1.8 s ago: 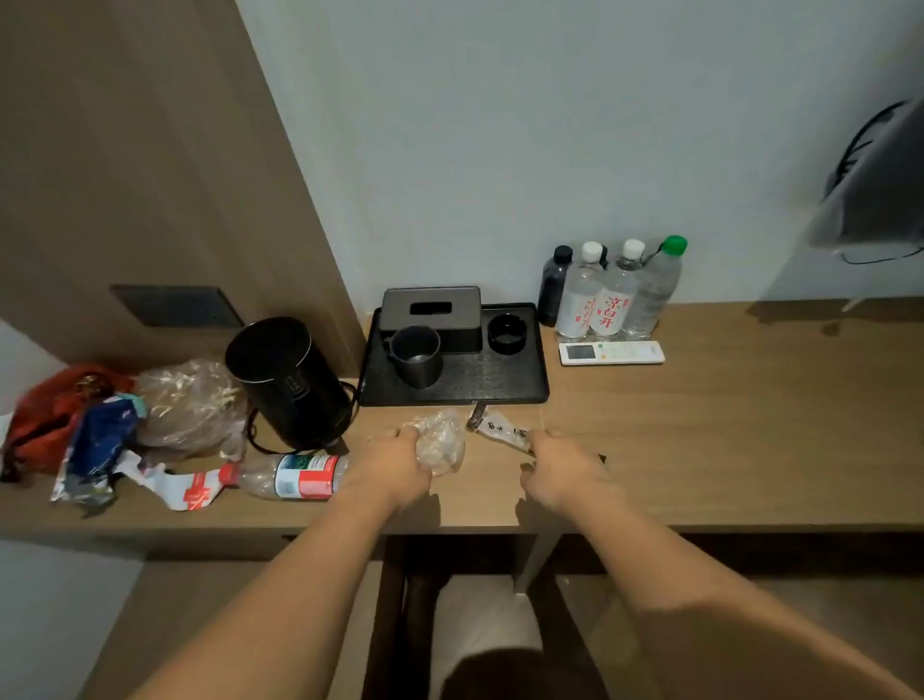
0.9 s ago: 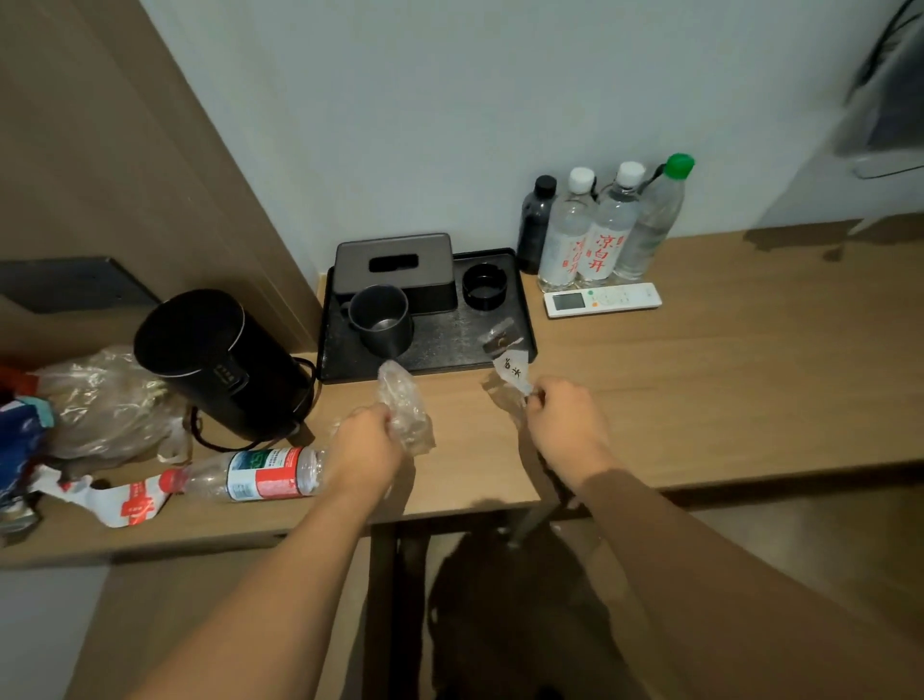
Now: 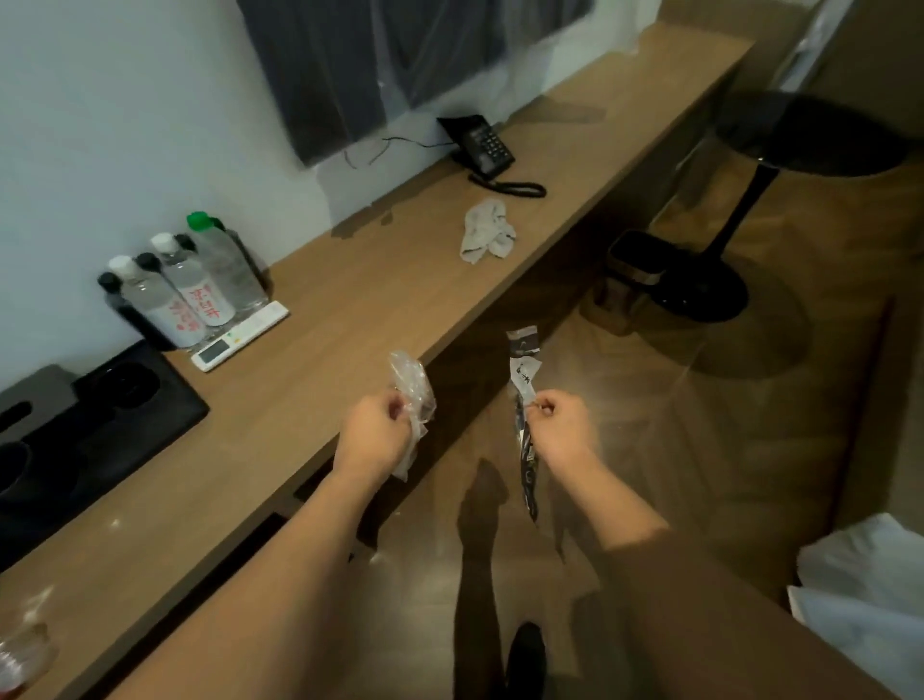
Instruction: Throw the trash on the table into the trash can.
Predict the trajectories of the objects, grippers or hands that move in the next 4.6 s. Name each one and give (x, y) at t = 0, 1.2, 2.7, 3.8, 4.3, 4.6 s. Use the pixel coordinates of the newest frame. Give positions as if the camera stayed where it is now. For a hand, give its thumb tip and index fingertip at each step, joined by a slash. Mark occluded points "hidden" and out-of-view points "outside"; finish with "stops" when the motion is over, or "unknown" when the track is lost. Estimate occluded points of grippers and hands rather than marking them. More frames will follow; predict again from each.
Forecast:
crumpled clear plastic wrapper: (413, 404) (733, 209) (754, 130) (639, 235) (634, 241) (639, 243)
long black and white wrapper: (525, 411) (817, 231) (803, 113) (649, 246) (636, 267) hidden
left hand: (407, 410)/(415, 403) (720, 217)/(727, 220) (746, 135)/(751, 135) (635, 240)/(639, 240) (630, 247)/(632, 247) (634, 248)/(637, 250)
right hand: (530, 403)/(522, 415) (826, 231)/(813, 233) (806, 115)/(805, 115) (650, 249)/(655, 252) (641, 268)/(642, 271) (652, 262)/(649, 262)

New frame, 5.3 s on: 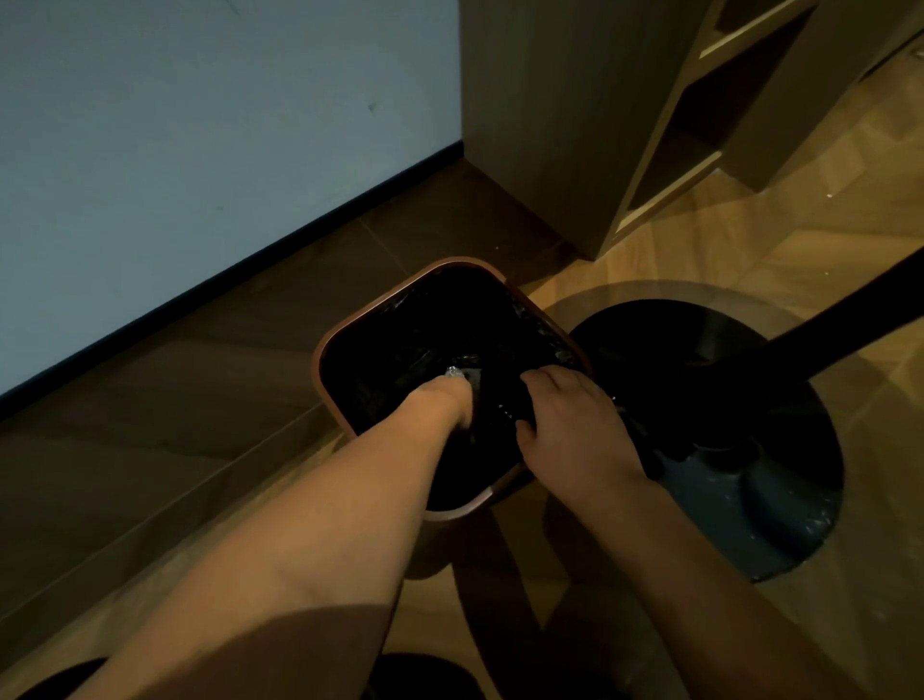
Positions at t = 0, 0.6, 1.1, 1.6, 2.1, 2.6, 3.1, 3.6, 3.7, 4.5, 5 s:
crumpled clear plastic wrapper: (456, 377) (433, 414) (433, 414) (433, 414) (433, 414) hidden hidden hidden hidden hidden hidden
left hand: (467, 406)/(458, 382) (442, 365)/(443, 349) unknown

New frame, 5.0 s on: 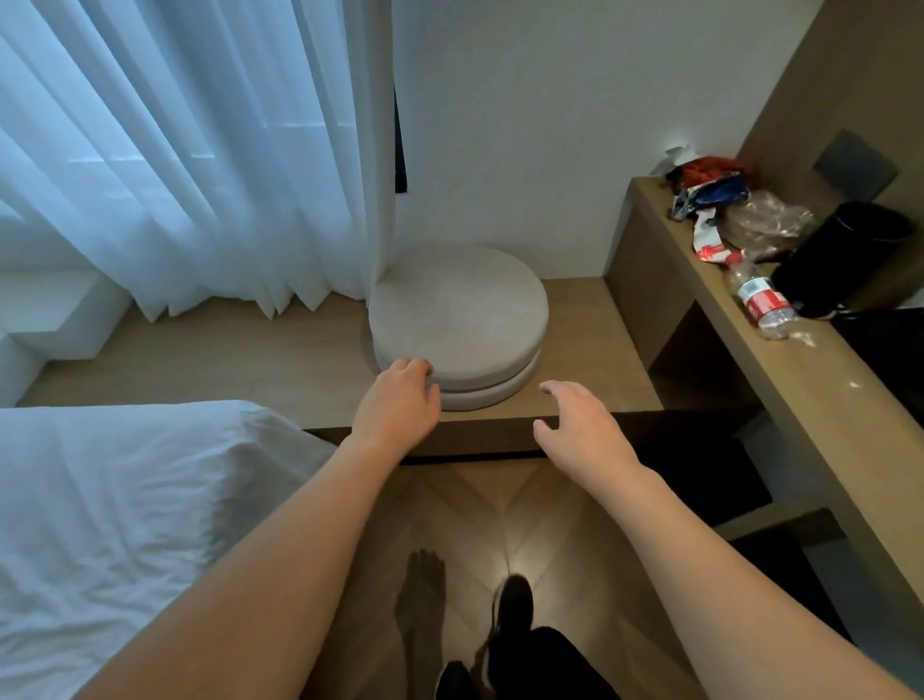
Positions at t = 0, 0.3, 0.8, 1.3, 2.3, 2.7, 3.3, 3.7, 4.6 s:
empty bottle with red cap and label: (759, 297) (759, 297) (759, 297) (759, 297) (759, 297) (759, 297) (759, 297) (765, 315) (758, 266)
blue snack bag: (712, 195) (712, 195) (712, 195) (712, 195) (712, 195) (712, 195) (712, 195) (712, 195) (739, 161)
left hand: (435, 380)/(430, 365) (444, 289)/(438, 280) (458, 225)/(453, 222) (471, 208)/(469, 207) (769, 306)/(776, 307) (794, 306)/(808, 307) (707, 230)/(709, 233) (694, 221)/(695, 226) (715, 157)/(711, 164)
right hand: (534, 417)/(541, 374) (534, 315)/(539, 286) (527, 245)/(531, 225) (527, 218)/(535, 205) (796, 349)/(840, 348) (826, 346)/(863, 342) (736, 253)/(752, 242) (739, 261)/(742, 263) (758, 213)/(772, 213)

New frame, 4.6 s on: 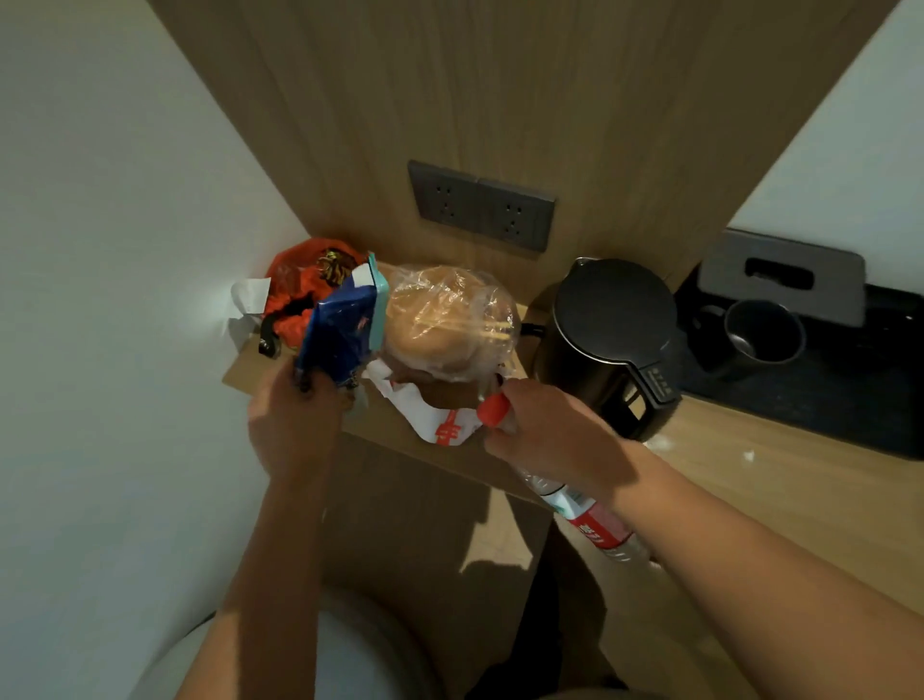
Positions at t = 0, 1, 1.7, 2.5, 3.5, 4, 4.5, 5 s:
empty bottle with red cap and label: (566, 491) outside outside hidden hidden hidden hidden outside
blue snack bag: (344, 329) outside hidden hidden hidden hidden hidden outside
left hand: (308, 373)/(316, 379) outside unknown
right hand: (483, 431)/(497, 411) outside unknown

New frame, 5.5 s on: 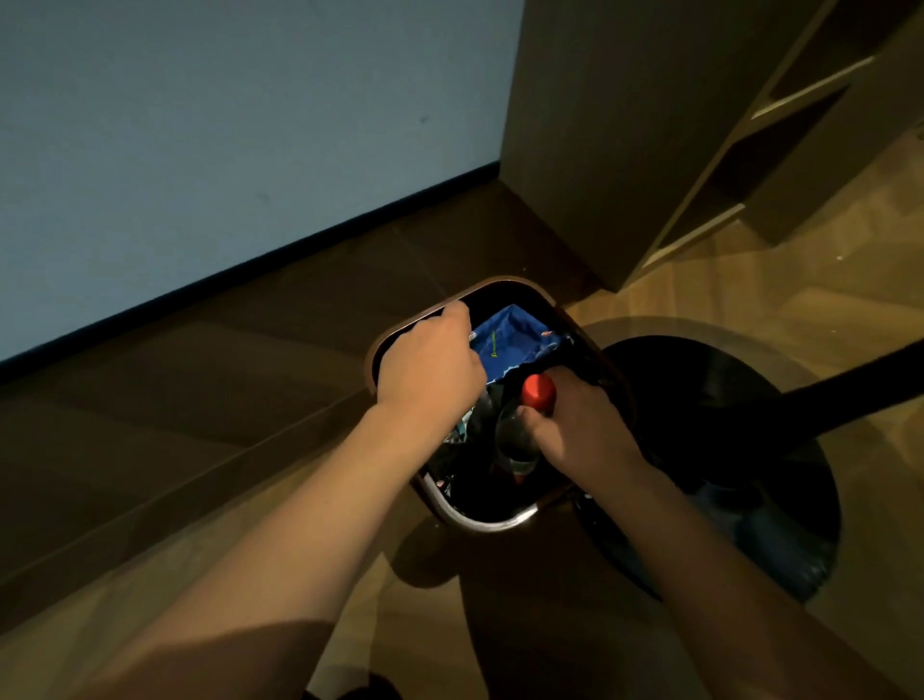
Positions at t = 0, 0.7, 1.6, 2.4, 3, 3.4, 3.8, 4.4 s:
blue snack bag: (498, 354) (474, 421) (489, 419) (489, 419) (489, 419) hidden hidden hidden
left hand: (458, 343)/(462, 331) (478, 372)/(463, 353) (480, 371)/(471, 352) unknown
right hand: (520, 408)/(534, 387) (516, 417)/(531, 402) (519, 393)/(538, 348) unknown

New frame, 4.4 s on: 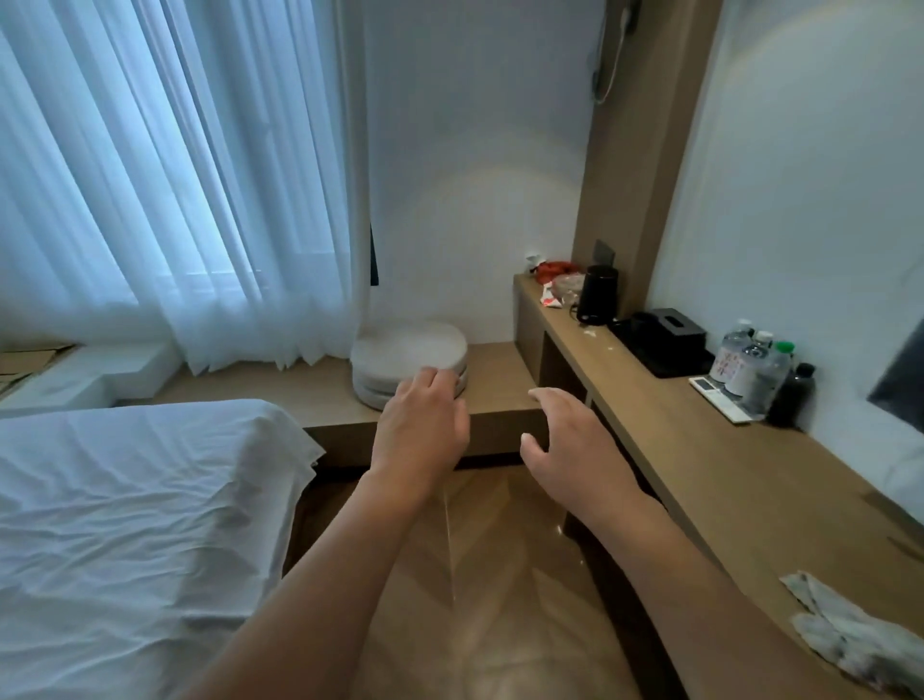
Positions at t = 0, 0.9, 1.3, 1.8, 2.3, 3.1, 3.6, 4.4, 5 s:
orange drawstring takeout bag: (553, 271) (553, 271) (553, 271) (553, 271) (553, 271) (554, 270) (533, 253) (549, 230) (604, 297)
takeout bowl in clear plastic bag with receipt: (569, 287) (569, 287) (569, 287) (569, 287) (569, 287) (574, 280) (573, 264) (590, 232) (603, 335)
left hand: (458, 397)/(456, 376) (446, 272)/(441, 263) (431, 232)/(429, 227) (467, 218)/(464, 215) (510, 223)/(509, 226) (549, 268)/(546, 277) (525, 256)/(528, 257) (539, 231)/(535, 230) (597, 288)/(593, 286)
right hand: (519, 431)/(529, 382) (481, 292)/(485, 269) (469, 251)/(476, 234) (503, 231)/(509, 221) (540, 236)/(544, 233) (564, 285)/(558, 288) (568, 269)/(569, 273) (583, 243)/(579, 244) (571, 340)/(572, 340)

